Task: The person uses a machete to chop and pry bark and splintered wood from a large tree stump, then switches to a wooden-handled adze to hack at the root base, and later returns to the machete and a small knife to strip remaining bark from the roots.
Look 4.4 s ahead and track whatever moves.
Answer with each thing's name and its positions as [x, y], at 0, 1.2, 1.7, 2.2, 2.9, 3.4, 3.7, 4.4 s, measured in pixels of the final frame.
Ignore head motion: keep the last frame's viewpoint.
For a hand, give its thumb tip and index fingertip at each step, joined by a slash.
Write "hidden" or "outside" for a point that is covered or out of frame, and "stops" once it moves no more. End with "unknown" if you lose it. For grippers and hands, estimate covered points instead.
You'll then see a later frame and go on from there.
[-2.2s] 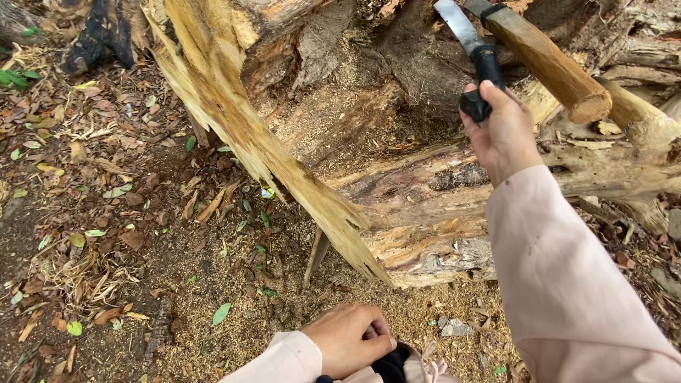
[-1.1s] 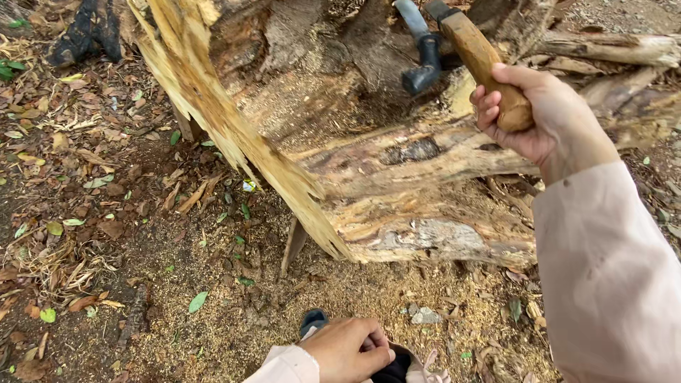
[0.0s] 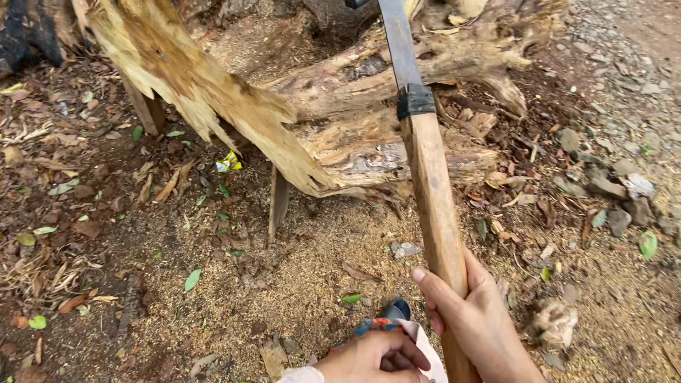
long wooden-handled blade tool: [429, 170] [634, 216] [664, 150] [610, 125] [650, 105] [667, 15] outside outside
left hand: [426, 377]/[424, 365] [631, 353]/[612, 344] [667, 275]/[637, 270] [625, 181]/[609, 186] outside/[668, 86] outside outside outside
right hand: [414, 269]/[425, 263] [641, 253]/[626, 256] outside/[680, 206] [663, 152]/[629, 166] outside outside outside/[648, 3] outside

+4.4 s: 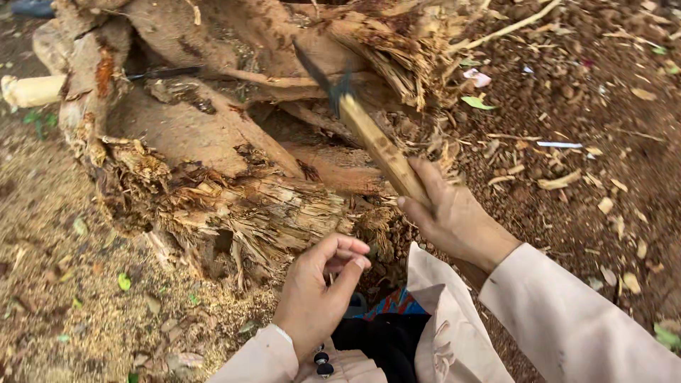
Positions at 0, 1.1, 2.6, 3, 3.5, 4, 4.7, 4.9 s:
long wooden-handled blade tool: [385, 154] [315, 122] [381, 143] [345, 79] [353, 142] [266, 100] [330, 83] [321, 138]
left hand: [358, 263]/[364, 253] [388, 217]/[384, 208] [308, 270]/[306, 258] [318, 274]/[315, 264] [284, 294]/[283, 282] [282, 297]/[278, 286] [302, 281]/[299, 268] [323, 282]/[320, 268]
right hand: [401, 203]/[411, 158] [350, 144]/[331, 116] [411, 163]/[400, 139] [362, 91]/[355, 89] [383, 159]/[364, 134] [268, 113]/[262, 81] [367, 97]/[346, 77] [333, 146]/[316, 125]

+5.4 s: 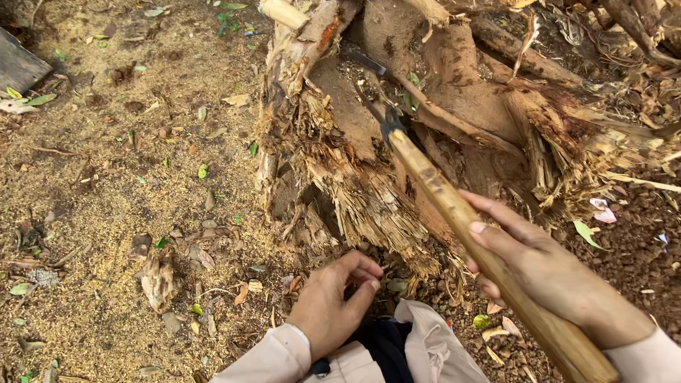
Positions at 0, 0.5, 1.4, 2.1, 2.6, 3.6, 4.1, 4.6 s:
long wooden-handled blade tool: [455, 211] [417, 183] [500, 240] [478, 273] [428, 178] [525, 230] [510, 140] [503, 171]
left hand: [373, 285]/[374, 275] [389, 270]/[387, 230] [374, 259]/[378, 232] [384, 251]/[390, 235] [400, 298]/[405, 281] [379, 295]/[384, 279] [369, 294]/[373, 276] [383, 299]/[389, 284]
right hand: [476, 230]/[468, 208] [423, 199]/[428, 178] [508, 285]/[516, 244] [485, 313]/[494, 289] [430, 196]/[429, 183] [548, 260]/[534, 242] [527, 141]/[499, 153] [522, 190]/[512, 185]

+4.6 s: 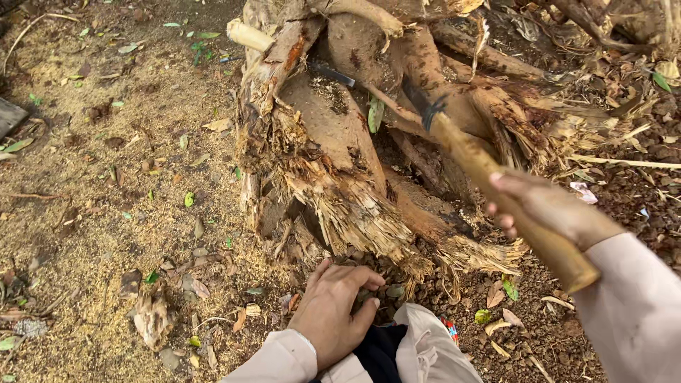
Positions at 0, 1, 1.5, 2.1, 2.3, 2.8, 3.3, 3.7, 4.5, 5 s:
long wooden-handled blade tool: [477, 165] [462, 199] [476, 241] [641, 256] [670, 248] outside [645, 209] [585, 176] [571, 44] outside
left hand: [375, 303]/[379, 287] [377, 314]/[381, 298] [400, 321]/[406, 302] [592, 339]/[584, 325] [680, 360]/[663, 351] outside [633, 261]/[619, 265] [605, 221]/[585, 229] [592, 152]/[570, 162] [645, 93]/[615, 84]
right hand: [496, 181]/[488, 178] [476, 228]/[486, 192] [477, 258]/[484, 235] outside/[629, 274] outside/[652, 269] outside [680, 227]/[657, 251] [597, 213]/[574, 215] [586, 57]/[561, 51] outside/[547, 2]

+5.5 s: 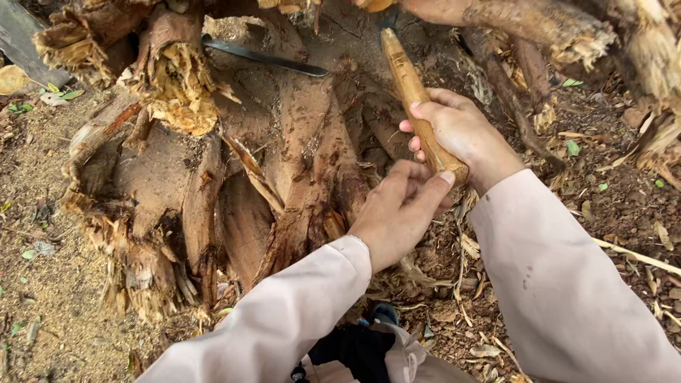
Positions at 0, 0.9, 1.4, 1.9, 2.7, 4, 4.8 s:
long wooden-handled blade tool: [410, 90] [395, 96] [391, 78] [393, 84] [400, 93] [390, 98] [414, 103]
left hand: [452, 177]/[432, 178] [433, 180]/[442, 192] [419, 136]/[435, 164] [424, 157]/[422, 171] [453, 192]/[435, 201] [427, 184]/[417, 193] [436, 185]/[407, 182]
right hand: [417, 104]/[413, 96] [400, 126]/[404, 104] [388, 114]/[394, 93] [399, 99]/[395, 84] [410, 134]/[418, 101] [389, 134]/[399, 120] [429, 113]/[414, 131]

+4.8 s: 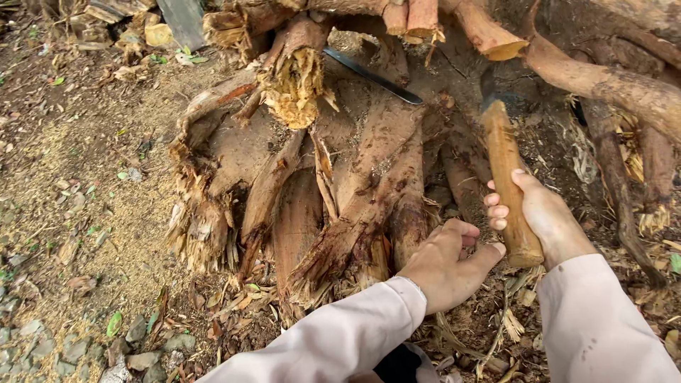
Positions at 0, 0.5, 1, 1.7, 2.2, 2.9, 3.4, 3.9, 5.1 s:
long wooden-handled blade tool: [503, 157] [497, 137] [492, 141] [492, 142] [489, 138] [491, 125] [484, 124] [492, 117] [481, 137]
left hand: [502, 250]/[469, 234] [516, 251]/[486, 242] [513, 257]/[486, 249] [504, 255]/[487, 250] [489, 250]/[474, 261] [480, 241]/[467, 259] [471, 234]/[460, 251] [450, 272]/[456, 267] [453, 275]/[457, 277]
right hand: [516, 172]/[493, 185] [509, 154]/[488, 162] [501, 154]/[484, 155] [492, 163]/[486, 164] [510, 157]/[480, 160] [514, 135]/[476, 140] [492, 129]/[468, 138] [513, 123]/[476, 129] [481, 155]/[476, 154]

